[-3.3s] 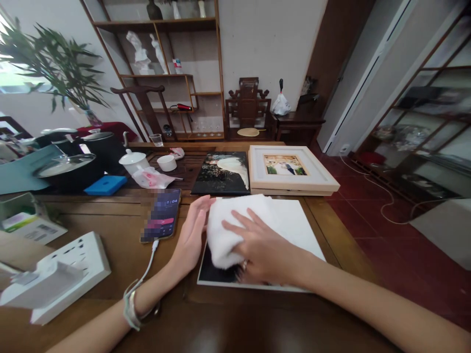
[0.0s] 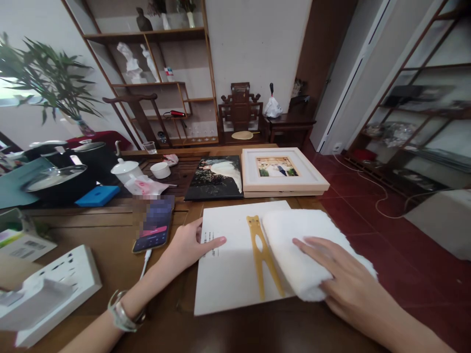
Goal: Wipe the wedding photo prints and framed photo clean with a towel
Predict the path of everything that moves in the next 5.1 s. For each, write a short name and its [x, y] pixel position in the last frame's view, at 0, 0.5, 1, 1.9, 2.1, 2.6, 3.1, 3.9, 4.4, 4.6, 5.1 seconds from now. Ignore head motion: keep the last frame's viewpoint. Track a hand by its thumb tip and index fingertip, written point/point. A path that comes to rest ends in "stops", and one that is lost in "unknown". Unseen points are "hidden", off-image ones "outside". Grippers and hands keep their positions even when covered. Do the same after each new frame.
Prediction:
white towel: [313, 250] [308, 249] [305, 243] [317, 273] [313, 272] [294, 227] [289, 228] [276, 241] [282, 278] [275, 264] [265, 253]
left hand: [224, 239]/[215, 231] [224, 236]/[205, 239] [226, 244]/[219, 222] [221, 243]/[228, 222] stops
right hand: [328, 273]/[326, 292] [317, 289]/[312, 296] [316, 268]/[310, 278] [321, 305]/[319, 315] [332, 305]/[307, 303] [307, 257]/[291, 259] [302, 256]/[285, 256] [284, 276]/[258, 268] [279, 323]/[262, 316] [281, 305]/[256, 297] [251, 295]/[247, 287]

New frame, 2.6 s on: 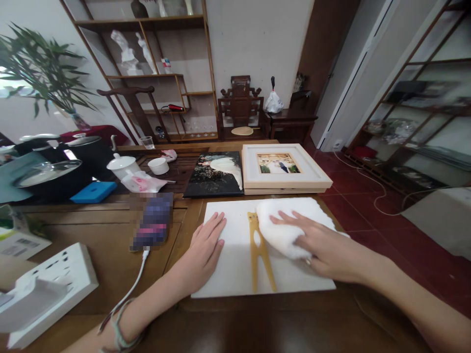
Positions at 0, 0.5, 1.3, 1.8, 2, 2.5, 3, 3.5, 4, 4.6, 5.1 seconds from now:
white towel: [296, 226] [291, 227] [278, 239] [284, 278] [276, 263] [266, 252] [262, 218] [268, 295] [241, 265] [255, 220] [266, 207]
left hand: [222, 241]/[229, 220] [222, 242]/[230, 220] [221, 243]/[230, 221] [221, 242]/[229, 221] [221, 242]/[230, 221] [218, 240]/[231, 221] [217, 238]/[229, 220] [217, 240]/[229, 222] [204, 224]/[216, 209] [224, 243]/[238, 237] [224, 245]/[233, 229]
right hand: [310, 256]/[292, 258] [304, 255]/[287, 255] [286, 276]/[259, 267] [281, 323]/[264, 316] [283, 306]/[257, 297] [251, 295]/[248, 286] [253, 242]/[237, 232] [248, 334]/[236, 308] [226, 307]/[227, 293] [246, 244]/[237, 239] [271, 227]/[255, 225]

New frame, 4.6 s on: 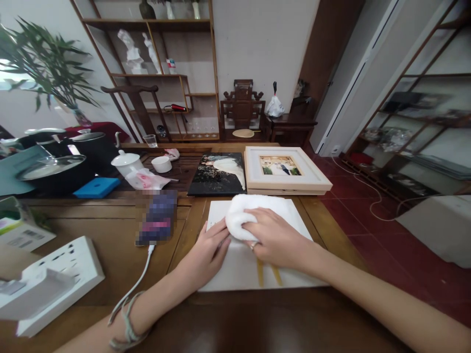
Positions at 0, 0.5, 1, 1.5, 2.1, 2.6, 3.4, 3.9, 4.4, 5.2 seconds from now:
white towel: [259, 218] [270, 206] [298, 221] [327, 279] [293, 213] [301, 244] [285, 247] [282, 249] [271, 212] [265, 223]
left hand: [229, 239]/[242, 234] [229, 241]/[237, 226] [230, 244]/[234, 222] stops
right hand: [250, 240]/[241, 236] [274, 225]/[258, 224] [303, 242]/[298, 248] [339, 318]/[323, 324] [289, 238]/[281, 237] [313, 274]/[299, 276] [284, 284]/[264, 277] [266, 291]/[261, 285] [249, 229]/[241, 220] [256, 254]/[243, 244]

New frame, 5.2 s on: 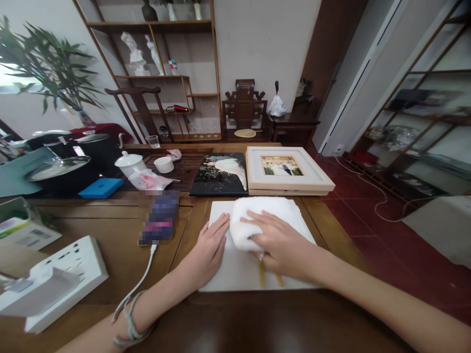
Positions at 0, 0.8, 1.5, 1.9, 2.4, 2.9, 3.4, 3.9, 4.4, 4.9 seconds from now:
white towel: [266, 224] [267, 237] [278, 288] [252, 197] [270, 204] [297, 218] [319, 263] [294, 215] [331, 288] [292, 219]
right hand: [257, 255]/[244, 245] [259, 274]/[247, 262] [263, 324]/[251, 318] [261, 218]/[242, 216] [273, 219]/[256, 218] [307, 237]/[294, 239] [347, 305]/[323, 311] [289, 240]/[282, 239] [345, 343]/[336, 351] [273, 237]/[269, 233]

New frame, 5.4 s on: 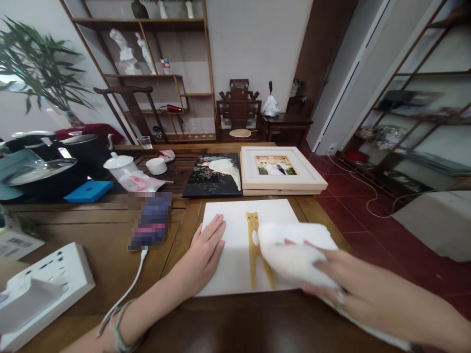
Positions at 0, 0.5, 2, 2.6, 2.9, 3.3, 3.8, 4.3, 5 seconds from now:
white towel: [305, 261] [295, 243] [263, 211] [259, 225] [255, 228] [264, 266] [240, 260] [262, 203] [274, 206]
left hand: [222, 242]/[228, 224] [223, 243]/[230, 224] [216, 243]/[229, 224] [217, 243]/[231, 224] [216, 240]/[229, 221] [216, 240]/[226, 223] [198, 221]/[211, 207] [226, 248]/[236, 233] [225, 249]/[235, 233]
right hand: [306, 290]/[296, 281] [297, 263]/[278, 258] [241, 232]/[235, 226] [243, 255]/[236, 252] [238, 263]/[234, 251] [252, 313]/[246, 294] [224, 306]/[225, 296] [269, 228]/[261, 222] [286, 223]/[263, 221]

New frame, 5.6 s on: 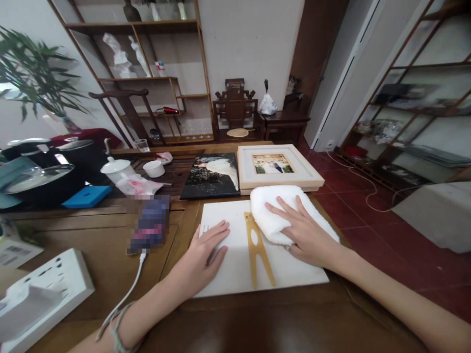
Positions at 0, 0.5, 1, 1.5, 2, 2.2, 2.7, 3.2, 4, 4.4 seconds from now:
white towel: [288, 215] [317, 278] [284, 212] [308, 254] [294, 223] [326, 282] [282, 209] [304, 265] [279, 286] [261, 213]
right hand: [296, 239]/[280, 239] [358, 330]/[319, 331] [280, 237]/[275, 237] [313, 294]/[299, 292] [288, 253]/[279, 250] [322, 322]/[294, 305] [270, 227]/[260, 216] [315, 308]/[291, 287] [272, 326]/[245, 305] [245, 230]/[237, 222]

